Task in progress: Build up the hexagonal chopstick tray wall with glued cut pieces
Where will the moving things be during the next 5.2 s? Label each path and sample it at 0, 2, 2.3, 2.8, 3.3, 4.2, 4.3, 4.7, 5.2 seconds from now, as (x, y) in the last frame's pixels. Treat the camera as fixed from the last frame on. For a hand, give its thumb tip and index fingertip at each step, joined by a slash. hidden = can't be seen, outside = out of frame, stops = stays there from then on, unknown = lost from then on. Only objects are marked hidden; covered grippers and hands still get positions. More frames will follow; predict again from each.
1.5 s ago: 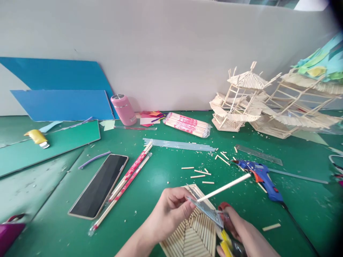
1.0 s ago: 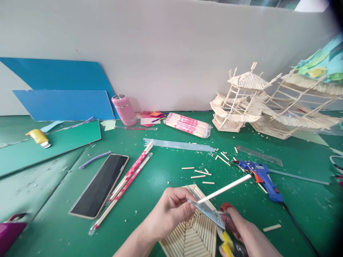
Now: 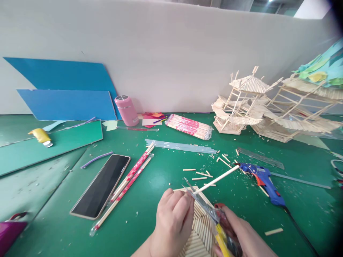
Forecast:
red and yellow handled scissors: (219, 223) (219, 221) (221, 224) (230, 220) (252, 205) (249, 201) stops
long wooden chopstick: (217, 180) (217, 179) (217, 179) (190, 160) (223, 188) hidden hidden hidden hidden
left hand: (189, 199)/(195, 206) (190, 197)/(193, 211) (198, 198)/(197, 207) (182, 184)/(183, 194) (196, 198)/(199, 203) (195, 203)/(198, 207) (195, 204)/(197, 209) stops
right hand: (216, 250)/(206, 208) (220, 245)/(210, 205) (222, 245)/(211, 208) (227, 237)/(221, 206) (262, 210)/(263, 194) (209, 202)/(201, 200) stops

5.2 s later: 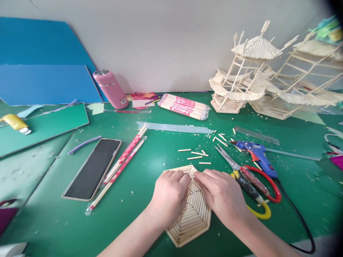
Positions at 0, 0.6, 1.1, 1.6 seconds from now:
left hand: (186, 181)/(188, 187) (189, 185)/(188, 194) (198, 186)/(200, 193) (184, 169)/(189, 168)
right hand: (200, 179)/(193, 177) (203, 182)/(202, 190) (210, 185)/(205, 197) (208, 155)/(200, 153)

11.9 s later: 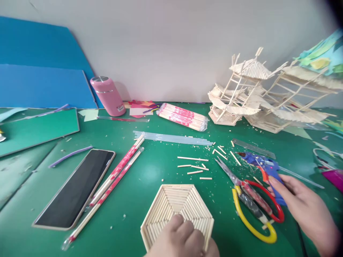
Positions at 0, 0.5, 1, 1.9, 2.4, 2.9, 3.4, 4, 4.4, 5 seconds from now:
hexagonal chopstick tray: (177, 218) (181, 227) (177, 224) (179, 222) stops
short cut chopstick piece: hidden hidden hidden (193, 164) (174, 185) (173, 186) (173, 186) (175, 185) (180, 185) (180, 185)
left hand: (206, 234)/(204, 243) (176, 230)/(182, 221) (164, 204)/(168, 198) (163, 191)/(161, 196) (162, 190)/(162, 198) (162, 190)/(161, 198) (163, 190)/(162, 197) (160, 191)/(170, 184) (165, 187)/(171, 183) (169, 183)/(172, 189)

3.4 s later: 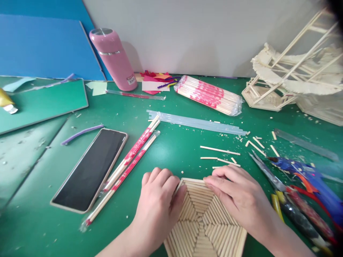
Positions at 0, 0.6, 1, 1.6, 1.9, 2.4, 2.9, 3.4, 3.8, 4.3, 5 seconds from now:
short cut chopstick piece: (195, 181) (198, 181) (203, 181) (203, 180) (203, 180) (203, 180) (204, 180) (206, 180) (206, 180) (201, 180) (197, 181)
left hand: (183, 185)/(181, 191) (180, 185)/(191, 177) (186, 181)/(192, 176) (190, 177)/(193, 183) (191, 177)/(193, 182) (191, 177)/(193, 186) (190, 176)/(193, 186) (191, 177)/(192, 185) (191, 177)/(194, 185) (188, 182)/(187, 175) (185, 184)/(186, 184)
right hand: (216, 183)/(204, 184) (215, 184)/(205, 178) (227, 186)/(218, 179) (219, 182)/(212, 183) (218, 181)/(213, 183) (218, 182)/(212, 183) (220, 183)/(212, 183) (230, 180)/(220, 174) (227, 182)/(219, 184) (222, 185)/(214, 180) (215, 183)/(209, 183)

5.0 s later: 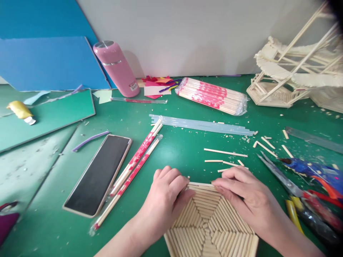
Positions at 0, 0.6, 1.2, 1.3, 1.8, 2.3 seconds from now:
right hand: (221, 188)/(214, 188) (221, 187)/(214, 188) (221, 187)/(214, 186) (221, 187)/(215, 187) (221, 185)/(215, 187) (211, 183)/(206, 187)

